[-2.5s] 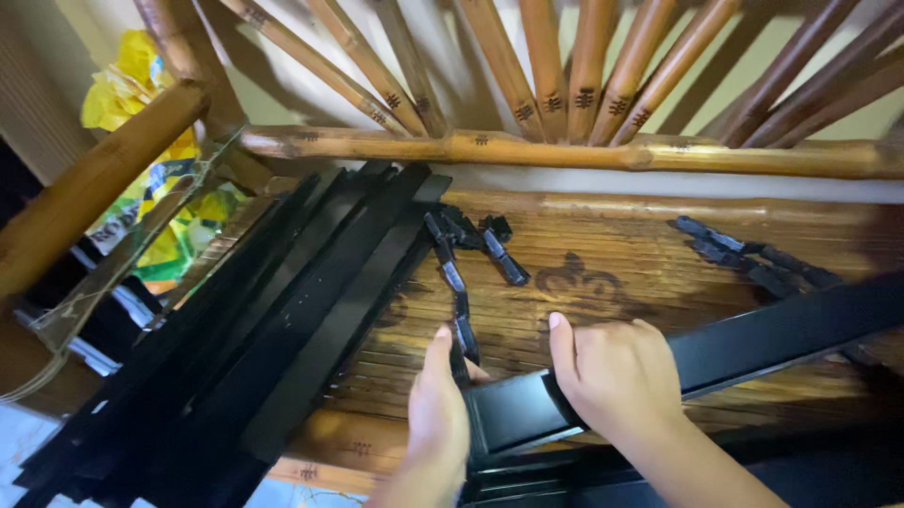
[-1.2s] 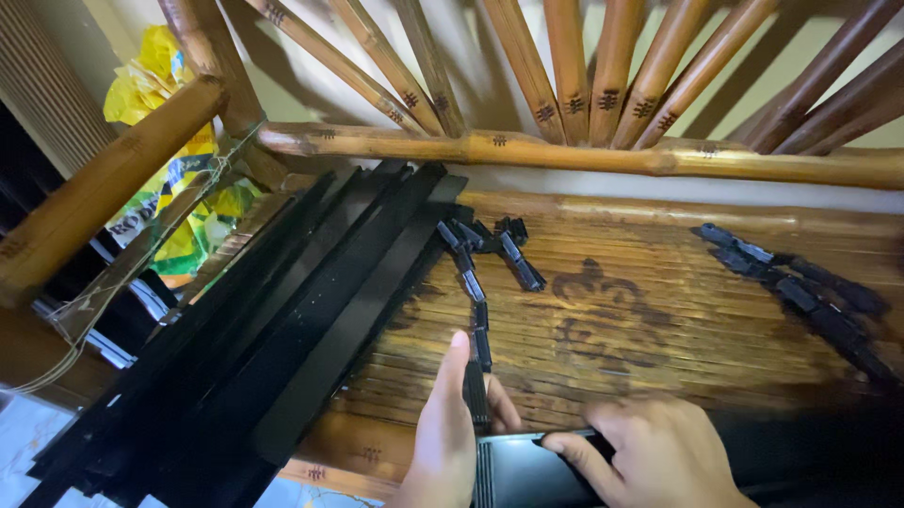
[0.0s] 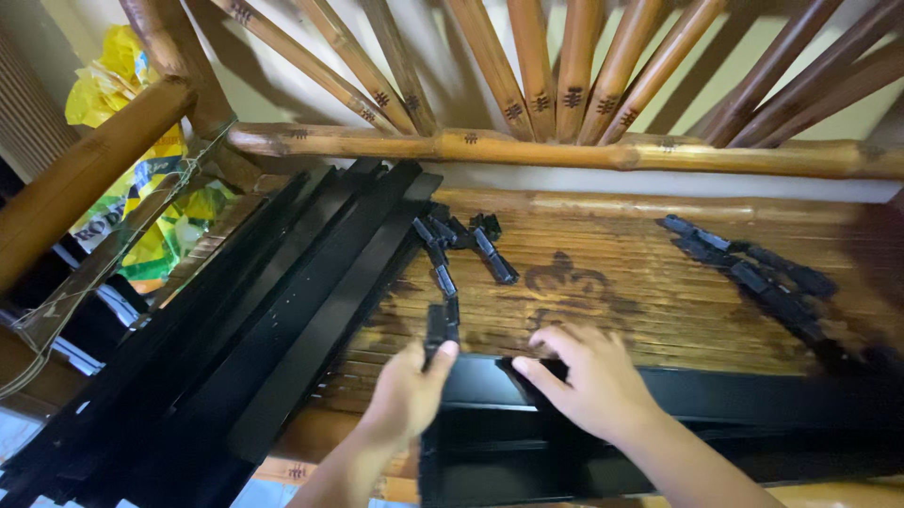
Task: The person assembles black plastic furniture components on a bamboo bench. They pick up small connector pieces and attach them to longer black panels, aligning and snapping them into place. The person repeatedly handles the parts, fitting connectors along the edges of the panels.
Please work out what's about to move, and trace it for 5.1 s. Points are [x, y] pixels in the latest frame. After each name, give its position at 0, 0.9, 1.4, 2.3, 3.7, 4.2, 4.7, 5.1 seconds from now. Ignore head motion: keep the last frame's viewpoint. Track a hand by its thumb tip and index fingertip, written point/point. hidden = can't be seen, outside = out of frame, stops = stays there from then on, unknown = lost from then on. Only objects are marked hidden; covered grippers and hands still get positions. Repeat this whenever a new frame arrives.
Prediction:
long black plastic slat: [692, 395] [576, 357] [548, 366] [492, 352] [501, 329] [507, 335] [501, 338] [534, 345]
black panel of joined slats: [678, 459] [557, 419] [557, 416] [557, 416] [491, 396] [507, 402] [539, 408] [694, 426]
black plastic connector chain: [446, 282] [426, 256] [433, 228] stops
black plastic connector chain: [763, 285] [763, 285] [763, 285] [763, 285] [739, 277] [734, 272] [751, 269] [822, 267]
left hand: [451, 344]/[445, 355] [336, 295]/[320, 301] [536, 417]/[543, 312] [472, 385]/[477, 324] [483, 363]/[473, 297] [477, 370]/[471, 305] [504, 381]/[464, 314] [711, 332]/[651, 327]
right hand: [515, 372]/[534, 348] [627, 399]/[629, 349] [587, 406]/[590, 349] [781, 302]/[758, 293] [706, 366]/[714, 381] [750, 350]/[744, 341] [828, 349]/[802, 369] [838, 329]/[794, 343]

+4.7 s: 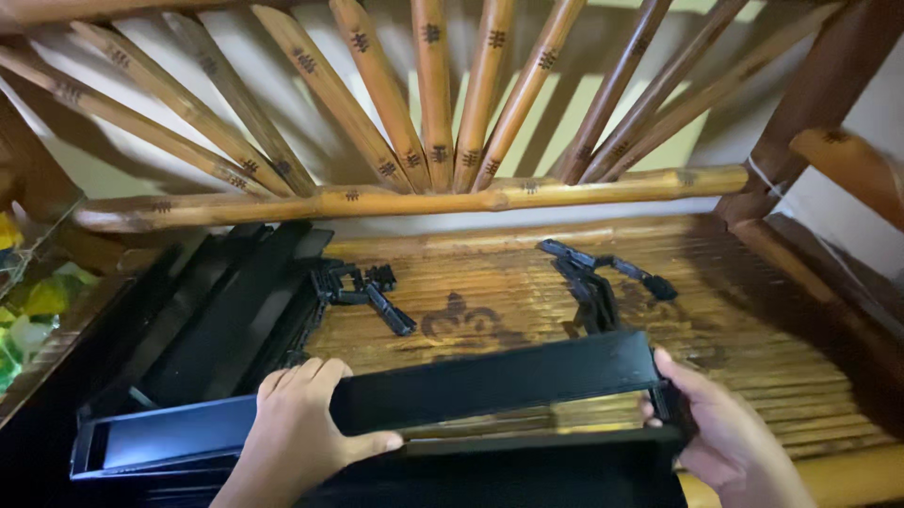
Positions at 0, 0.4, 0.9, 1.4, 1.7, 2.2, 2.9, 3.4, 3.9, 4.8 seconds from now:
long black plastic slat: [388, 399] [405, 411] [434, 407] [422, 413] [410, 408] [386, 411] [396, 409] [387, 410] [404, 426] [393, 436]
black panel of joined slats: [410, 477] [524, 474] [597, 463] [616, 473] [594, 470] [575, 468] [442, 481] [420, 495] [449, 491] [430, 494]
black plastic connector chain: [593, 299] [629, 300] [687, 309] [696, 309] [688, 309] [672, 304] [638, 302] [624, 303] [665, 317] [659, 319]
left hand: [394, 444]/[350, 382] [553, 370]/[511, 371] [571, 368]/[521, 378] [570, 377]/[517, 384] [565, 367]/[510, 372] [548, 374]/[500, 375] [570, 358]/[515, 366] [577, 365]/[520, 374] [571, 396]/[514, 400] [572, 410]/[515, 413]
right hand: [660, 356]/[646, 376] [653, 345]/[626, 361] [647, 351]/[636, 365] [676, 339]/[650, 346] [681, 344]/[652, 346] [679, 340]/[647, 343] [651, 335]/[633, 341] [660, 343]/[628, 343] [666, 348]/[603, 374] [651, 352]/[587, 381]

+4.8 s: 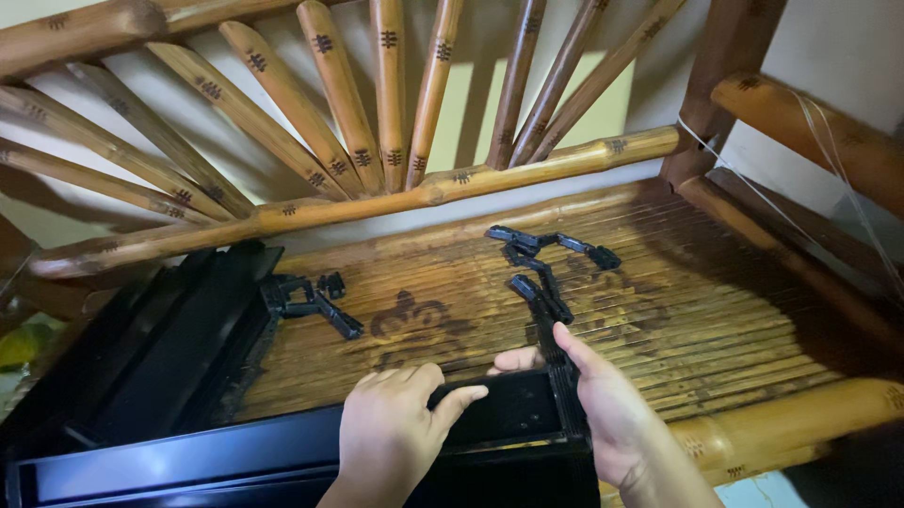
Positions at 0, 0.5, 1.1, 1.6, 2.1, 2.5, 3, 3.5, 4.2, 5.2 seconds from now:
long black plastic slat: [304, 444] [308, 441] [286, 442] [246, 404] [264, 410] [280, 394] [254, 398] [266, 404] [257, 404] [357, 346]
black panel of joined slats: [304, 494] [308, 492] [279, 494] [198, 471] [189, 482] [220, 456] [204, 468] [223, 471] [215, 463] [361, 418]
black plastic connector chain: [542, 294] [546, 292] [544, 294] [537, 294] [518, 299] [519, 301] [512, 308] [518, 304] [517, 307] [529, 288]
left hand: [482, 394]/[428, 405] [484, 398]/[430, 410] [483, 401]/[444, 403] [460, 411]/[412, 403] [428, 368]/[411, 421] [434, 375]/[416, 419] [437, 362]/[419, 411] [444, 366]/[418, 418] [420, 380]/[401, 428] [298, 428]/[328, 420]
right hand: [560, 326]/[504, 363] [563, 328]/[510, 367] [558, 332]/[516, 373] [536, 336]/[481, 389] [511, 365]/[458, 414] [511, 390]/[445, 434] [517, 359]/[452, 420] [524, 341]/[459, 403] [521, 389]/[478, 406] [570, 309]/[566, 336]

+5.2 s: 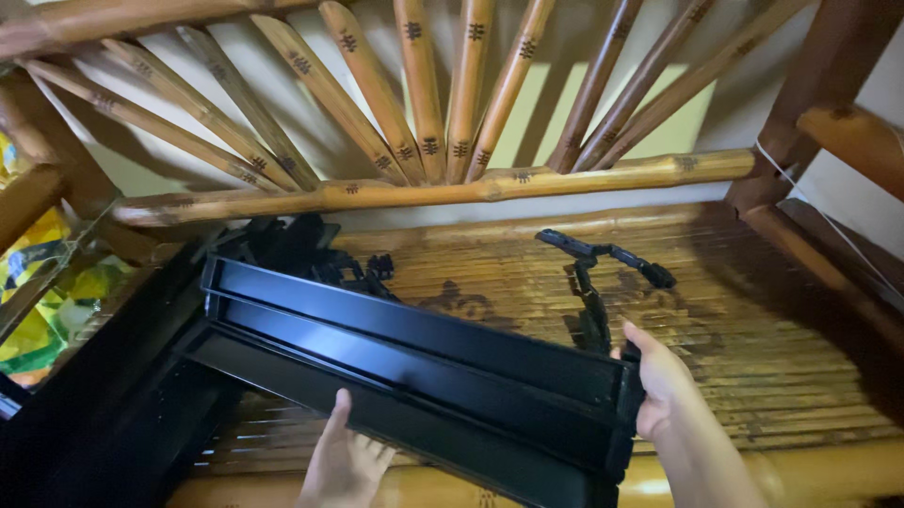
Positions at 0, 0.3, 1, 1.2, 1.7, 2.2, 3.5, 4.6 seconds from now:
long black plastic slat: [410, 329] [420, 332] [430, 387] [486, 411] [497, 407] [493, 371] [536, 386] [528, 383]
black panel of joined slats: [403, 399] [407, 400] [420, 448] [470, 466] [478, 463] [472, 443] [505, 450] [507, 441]
black plastic connector chain: [339, 271] [339, 271] [339, 271] [339, 271] [306, 325] [303, 307] [307, 326] [296, 329]
left hand: [342, 399]/[368, 396] [363, 409]/[374, 415] [452, 453]/[456, 454] [439, 477]/[439, 476] [272, 417]/[262, 417] [269, 402]/[278, 400] [349, 424]/[353, 422] [363, 416]/[375, 410]
right hand: [626, 324]/[619, 350] [656, 310]/[643, 336] [601, 325]/[642, 308] [485, 409]/[501, 353] [478, 441]/[482, 376] [496, 404]/[508, 347] [425, 391]/[461, 350] [376, 345]/[428, 359]

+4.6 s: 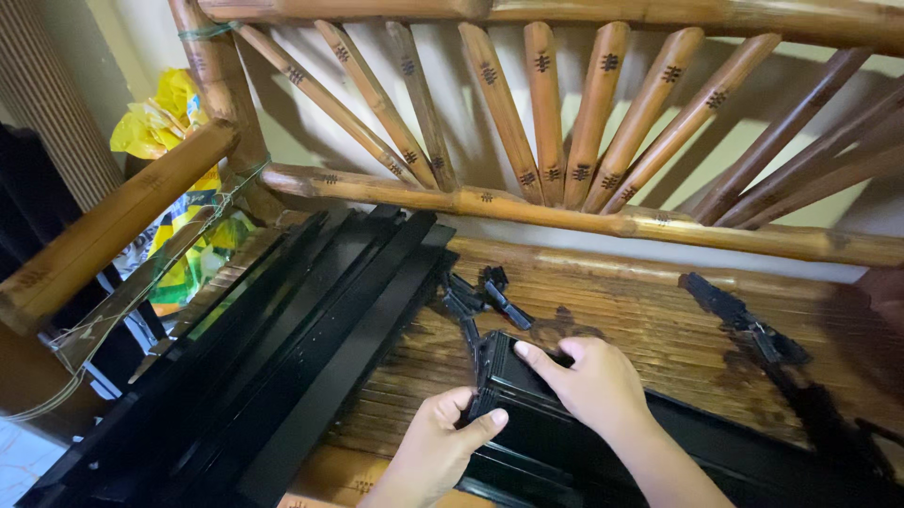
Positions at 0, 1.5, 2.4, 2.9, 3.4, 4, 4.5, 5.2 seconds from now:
long black plastic slat: [692, 430] [636, 342] [631, 349] [625, 359] [635, 379] [646, 398] [651, 399] [636, 405]
black panel of joined slats: [643, 480] [631, 418] [642, 422] [642, 434] [650, 444] [658, 464] [663, 464] [654, 471]
black plastic connector chain: [469, 317] [446, 292] [453, 299] [450, 307] [457, 312] [465, 316] stops
left hand: [503, 415]/[512, 411] [456, 381]/[465, 360] [445, 373]/[465, 370] [437, 369]/[456, 388] [450, 398]/[454, 388] [455, 416]/[457, 407] [451, 403]/[453, 436] [456, 439]/[435, 460]
right hand: [520, 350]/[559, 375] [468, 310]/[503, 319] [481, 376]/[500, 343] [485, 385]/[500, 369] [491, 403]/[503, 395] [491, 412]/[508, 409] [495, 413]/[510, 406] [481, 430]/[497, 425]

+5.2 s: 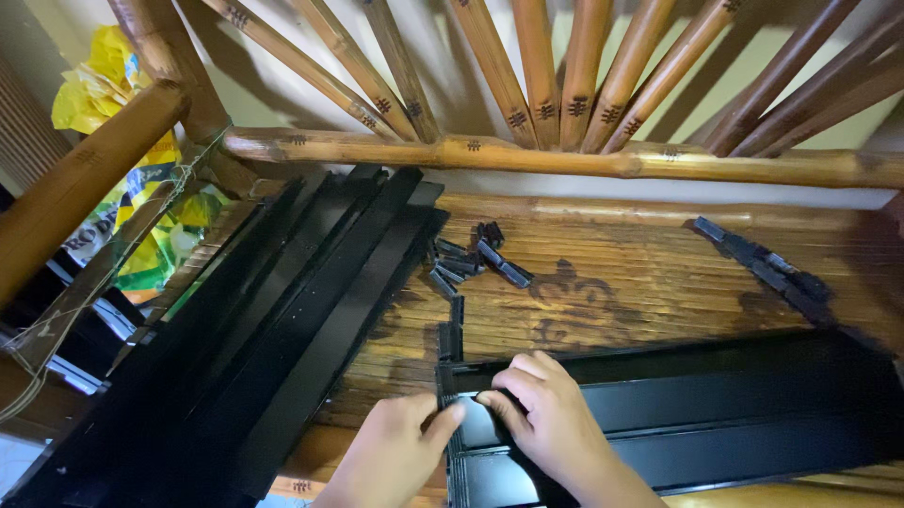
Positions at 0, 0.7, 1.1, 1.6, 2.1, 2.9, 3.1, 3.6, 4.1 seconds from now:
long black plastic slat: [650, 361] [650, 370] [648, 366] [669, 357] [676, 357] [702, 354] [696, 346] [697, 343] [686, 344]
black panel of joined slats: [671, 428] [669, 441] [673, 438] [686, 434] [686, 435] [698, 433] [693, 425] [694, 428] [684, 429]
left hand: [455, 410]/[435, 432] [446, 370]/[466, 371] [437, 361]/[458, 373] [437, 354]/[467, 337] [462, 359]/[471, 323] [512, 416]/[518, 387] [507, 412]/[511, 379] [492, 380]/[506, 364] [497, 388]/[510, 375]
right hand: [480, 400]/[498, 393] [483, 416]/[505, 413] [474, 410]/[497, 398] [506, 420]/[540, 398] [525, 420]/[541, 394] [525, 349]/[567, 332] [526, 343]/[572, 326] [521, 335]/[568, 316] [508, 327]/[548, 322]

